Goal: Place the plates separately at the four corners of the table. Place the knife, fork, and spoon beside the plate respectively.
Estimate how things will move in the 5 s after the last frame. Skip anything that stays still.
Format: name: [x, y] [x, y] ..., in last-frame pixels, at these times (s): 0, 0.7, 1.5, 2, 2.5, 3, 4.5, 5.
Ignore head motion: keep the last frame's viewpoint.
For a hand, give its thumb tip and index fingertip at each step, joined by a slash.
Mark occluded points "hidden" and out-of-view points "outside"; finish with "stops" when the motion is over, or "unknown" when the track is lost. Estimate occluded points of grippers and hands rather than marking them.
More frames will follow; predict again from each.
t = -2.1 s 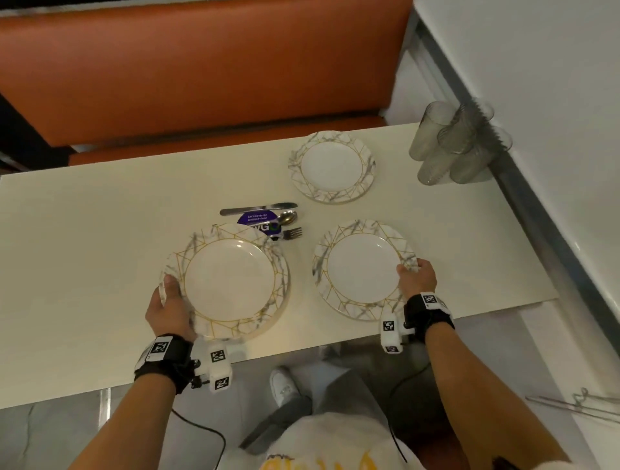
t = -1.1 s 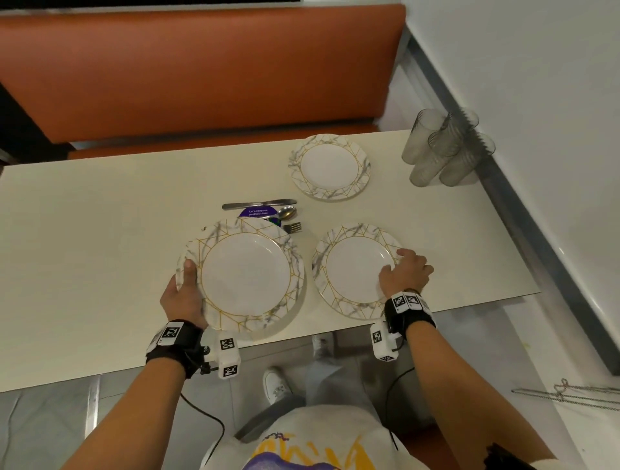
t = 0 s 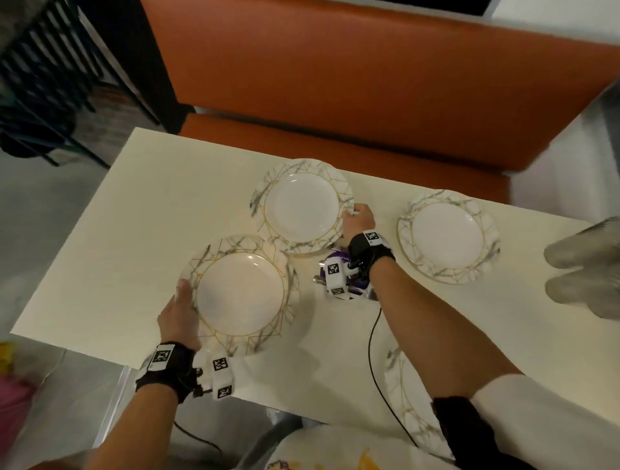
white marble-rimmed plate: [302, 206] [278, 198] stops
white marble-rimmed plate: [239, 294] [240, 276] [242, 298] [234, 324] [231, 329] stops
silver table knife: [352, 251] [352, 251] [352, 251] [352, 251] [352, 251] [352, 251] [361, 252] [359, 214]
left hand: [184, 274]/[195, 293] [184, 262]/[198, 273] [195, 281]/[201, 284] [186, 310]/[194, 291] [183, 307]/[190, 291] [223, 281]/[233, 276] [345, 251]/[349, 249] [342, 231]/[348, 233]
right hand: [348, 213]/[350, 209] [319, 206]/[321, 210] [293, 277]/[292, 262] [289, 323]/[292, 308] [284, 334]/[291, 318] [332, 309]/[328, 303] [378, 255]/[374, 249] [371, 208]/[380, 186]

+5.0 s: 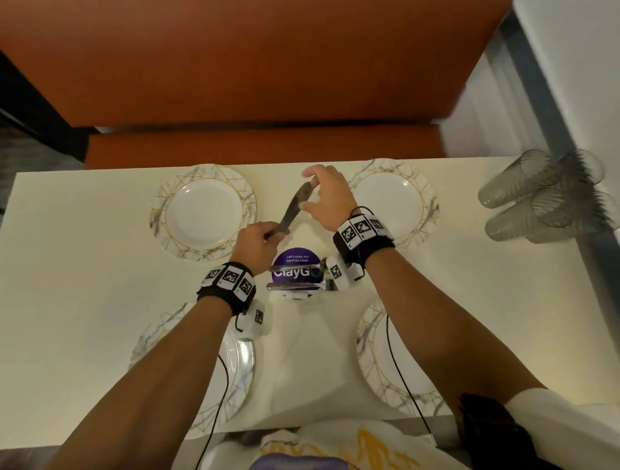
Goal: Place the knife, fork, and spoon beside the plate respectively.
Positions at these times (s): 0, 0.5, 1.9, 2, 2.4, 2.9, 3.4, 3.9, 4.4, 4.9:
silver table knife: hidden hidden [273, 366] [273, 366] [261, 372] [261, 375] [267, 375] [274, 375] stops
silver table knife: hidden hidden hidden hidden hidden hidden hidden [439, 290] [469, 323] [469, 332]
silver table knife: [292, 211] [268, 268] [217, 330] [217, 331] [219, 333] [226, 330] [297, 327] [406, 308] [428, 313] [428, 312]
left hand: [279, 234]/[287, 233] [265, 278]/[272, 282] [215, 342]/[226, 344] [214, 343]/[226, 344] [215, 344]/[226, 345] [222, 342]/[230, 338] [294, 339]/[297, 335] [409, 319]/[410, 318] [430, 326]/[436, 325] [431, 324]/[434, 320]
right hand: [302, 203]/[304, 177] [274, 263]/[277, 263] [276, 353]/[281, 326] [277, 360]/[280, 329] [264, 367]/[264, 334] [262, 361]/[266, 331] [308, 324]/[308, 315] [463, 302]/[457, 303] [497, 338]/[489, 337] [499, 338]/[490, 314]

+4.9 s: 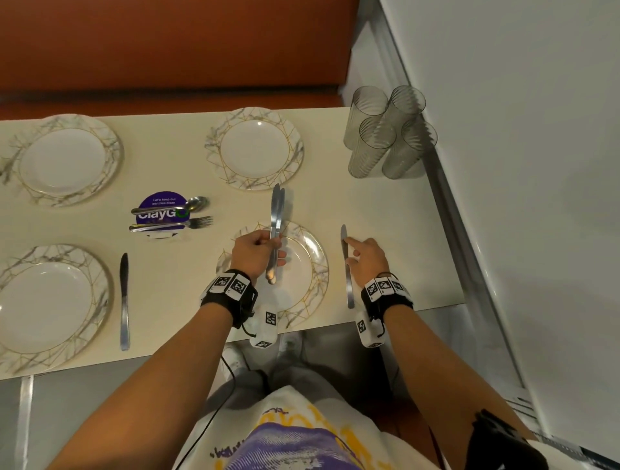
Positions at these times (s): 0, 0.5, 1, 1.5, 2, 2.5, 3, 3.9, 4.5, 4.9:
silver table knife: [347, 266] [339, 273] [338, 270] [335, 266] stops
silver table knife: [275, 233] [278, 235] [275, 233] [242, 215] [152, 185] [140, 148] [179, 145] [201, 158] [195, 150] [195, 150]
silver table knife: hidden hidden hidden hidden hidden hidden [211, 143] [241, 148] [211, 143] [102, 150]
left hand: [277, 243]/[281, 240] [275, 246]/[282, 246] [268, 244]/[278, 239] [231, 234]/[240, 226] [123, 195]/[122, 186] [130, 145]/[131, 136] [177, 148]/[177, 139] [203, 159]/[197, 161] [163, 148]/[168, 150] [97, 156]/[99, 154]
right hand: [353, 259]/[347, 239] [342, 266]/[335, 245] [336, 241]/[332, 228] [248, 183]/[252, 182] [198, 171]/[199, 162] [162, 168]/[162, 166] [223, 164]/[222, 162] [253, 169]/[250, 166] [216, 161]/[215, 154] [107, 174]/[111, 166]

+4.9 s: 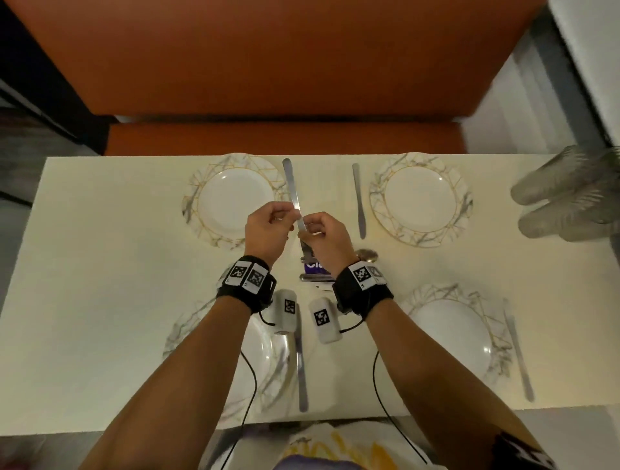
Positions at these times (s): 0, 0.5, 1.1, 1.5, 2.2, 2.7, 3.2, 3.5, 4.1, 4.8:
silver table knife: [295, 205] [173, 209] [171, 203] [170, 201] stops
silver spoon: [364, 256] [364, 256] [364, 256] [364, 256] [364, 256] [345, 258] [348, 242] [341, 236] [306, 288] [272, 318]
left hand: [294, 212]/[293, 209] [167, 212]/[172, 209] [164, 200]/[170, 204] [162, 201]/[171, 202] [205, 209]/[208, 212] [323, 251]/[325, 250] [338, 245]/[342, 250] [340, 233]/[348, 239] [303, 290]/[306, 294] [270, 323]/[273, 323]
right hand: [301, 232]/[304, 222] [215, 256]/[208, 252] [248, 229]/[240, 225] [252, 229]/[243, 225] [280, 244]/[272, 239] [369, 253]/[376, 245] [367, 234]/[365, 235] [356, 204]/[355, 200] [310, 279]/[311, 283] [318, 339]/[320, 346]

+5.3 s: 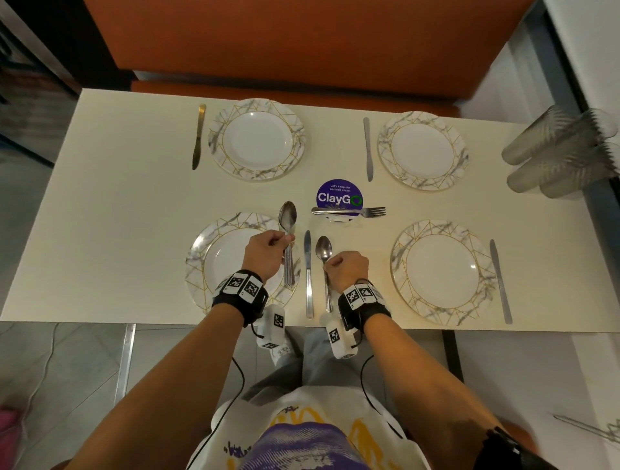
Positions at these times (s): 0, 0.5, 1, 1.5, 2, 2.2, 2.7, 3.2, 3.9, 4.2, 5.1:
silver spoon: hidden hidden hidden [489, 241] [523, 269] [517, 273] [519, 273] [519, 279] [518, 278] [524, 278] [518, 273]
silver spoon: [288, 237] [296, 241] [367, 243] [468, 237] [467, 236] [465, 237] [467, 238] [472, 244] [474, 242] [477, 240] [407, 198]
left hand: [288, 236]/[291, 239] [298, 240]/[297, 244] [373, 241]/[369, 246] [475, 240]/[467, 244] [470, 240]/[473, 246] [463, 246]/[473, 244] [465, 247]/[475, 243] [471, 248]/[479, 249] [477, 245]/[480, 250] [476, 243]/[482, 248] [400, 209]/[392, 200]
right hand: [328, 265]/[327, 269] [335, 261]/[333, 265] [375, 236]/[374, 238] [492, 236]/[485, 239] [525, 265]/[516, 266] [520, 269]/[513, 271] [518, 271]/[517, 276] [517, 279]/[518, 284] [515, 279]/[516, 281] [528, 267]/[525, 270] [426, 183]/[423, 188]

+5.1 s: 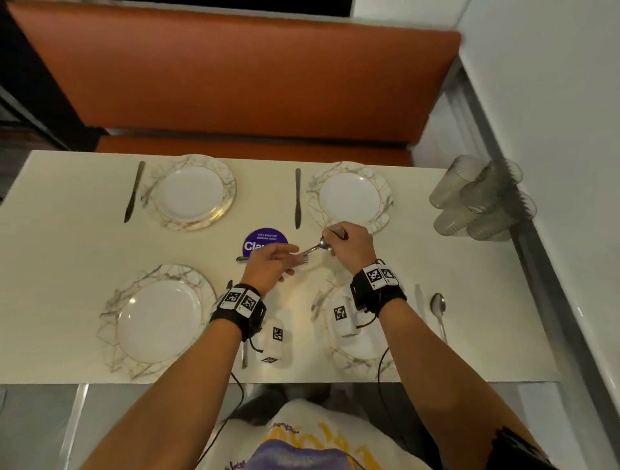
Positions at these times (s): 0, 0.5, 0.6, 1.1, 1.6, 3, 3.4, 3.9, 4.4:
silver spoon: [310, 249] [253, 226] [257, 221] [272, 198] [282, 196] stops
silver spoon: hidden hidden hidden [301, 203] [319, 205] [254, 192] [164, 190] [114, 192] [118, 190]
left hand: [301, 260]/[297, 251] [246, 220]/[239, 212] [253, 219]/[250, 213] [270, 196]/[271, 191] [280, 189]/[281, 193] [250, 191]/[252, 193] [163, 194]/[163, 189] [105, 189]/[112, 192] [109, 188]/[113, 195]
right hand: [326, 234]/[323, 239] [266, 241]/[268, 235] [266, 238]/[266, 233] [306, 226]/[302, 223] [323, 219]/[320, 215] [256, 207]/[256, 204] [176, 208]/[171, 204] [159, 223]/[152, 221] [171, 221]/[164, 219]

